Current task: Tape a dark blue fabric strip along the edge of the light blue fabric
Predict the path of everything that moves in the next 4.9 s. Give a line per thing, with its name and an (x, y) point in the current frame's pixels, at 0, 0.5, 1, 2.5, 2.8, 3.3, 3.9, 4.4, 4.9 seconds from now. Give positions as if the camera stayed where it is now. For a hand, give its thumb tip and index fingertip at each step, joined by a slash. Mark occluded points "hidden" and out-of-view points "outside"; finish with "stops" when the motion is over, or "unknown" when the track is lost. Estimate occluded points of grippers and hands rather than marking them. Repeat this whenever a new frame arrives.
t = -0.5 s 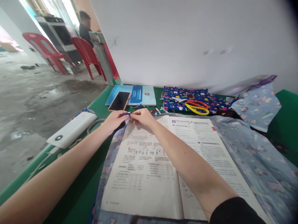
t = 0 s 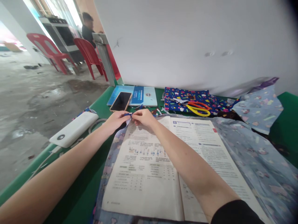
left hand: (132, 116)/(132, 116) (132, 117)/(132, 117) (132, 117)/(132, 117) (129, 114)/(129, 115) (126, 113)/(127, 115) (129, 113)/(128, 114) (128, 111)/(127, 116) (129, 112)/(125, 120) (129, 114)/(124, 121)

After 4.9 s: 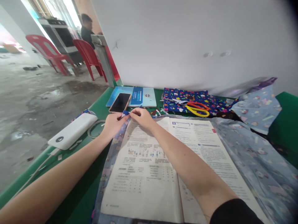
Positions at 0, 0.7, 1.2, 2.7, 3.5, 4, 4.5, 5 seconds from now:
roll of white tape: (97, 129) (99, 130) (113, 116) (123, 106) (132, 108) (133, 110) (132, 104) (135, 107)
left hand: (128, 115)/(123, 123) (117, 122)/(111, 121) (109, 125)/(104, 126) (129, 116)/(126, 110) (129, 116)/(132, 107) (131, 119)/(128, 121) (129, 117)/(128, 117) (127, 118)/(128, 116)
right hand: (130, 114)/(130, 115) (129, 116)/(128, 110) (127, 116)/(124, 108) (132, 112)/(122, 109) (137, 108)/(136, 98) (138, 106)/(133, 100) (128, 112)/(135, 92) (127, 111)/(139, 91)

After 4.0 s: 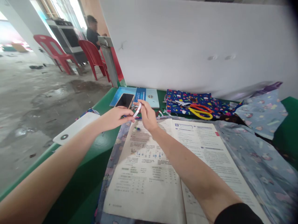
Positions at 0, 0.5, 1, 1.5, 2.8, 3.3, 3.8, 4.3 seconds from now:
roll of white tape: (137, 111) (137, 105) (139, 107) (133, 104) (124, 107) (126, 111) (127, 110) (126, 105)
left hand: (135, 119)/(132, 122) (132, 117)/(131, 117) (130, 118)/(131, 116) (132, 113)/(129, 114) (130, 113)/(128, 115) (129, 113)/(131, 114) (131, 110)/(131, 113) (131, 110)/(131, 112)
right hand: (142, 107)/(137, 101) (132, 112)/(140, 93) (132, 111)/(144, 92) (131, 113)/(139, 95) (132, 114)/(129, 105) (133, 111)/(131, 112) (134, 111)/(134, 112) (133, 110)/(136, 109)

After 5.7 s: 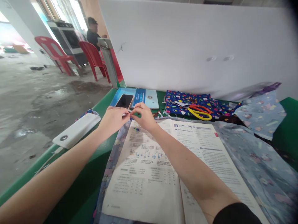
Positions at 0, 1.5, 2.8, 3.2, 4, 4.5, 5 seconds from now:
roll of white tape: (126, 112) (107, 125) stops
left hand: (129, 115)/(129, 118) (112, 119)/(113, 118) (127, 115)/(127, 116) (127, 117)/(127, 118) (127, 119)/(126, 121) (126, 119)/(125, 121) (126, 118)/(126, 118)
right hand: (130, 114)/(131, 115) (133, 114)/(130, 115) (137, 115)/(134, 115) (137, 115)/(134, 116) (136, 116)/(133, 116) stops

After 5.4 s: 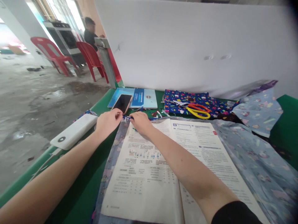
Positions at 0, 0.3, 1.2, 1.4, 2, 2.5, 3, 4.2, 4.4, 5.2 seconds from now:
left hand: (121, 114)/(121, 114) (123, 111)/(123, 109) (129, 120)/(129, 118) (128, 120)/(129, 118) (127, 122)/(129, 118) (129, 120)/(128, 122) stops

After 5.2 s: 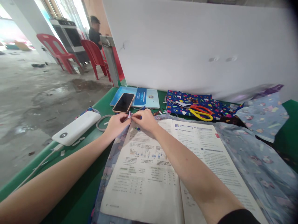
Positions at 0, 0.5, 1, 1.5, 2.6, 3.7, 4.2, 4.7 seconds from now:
right hand: (132, 117)/(132, 120) (132, 118)/(133, 121) (132, 119)/(134, 121) (137, 114)/(137, 116) (139, 113)/(137, 109) (132, 115)/(130, 112) (132, 115)/(132, 117) (133, 115)/(132, 118)

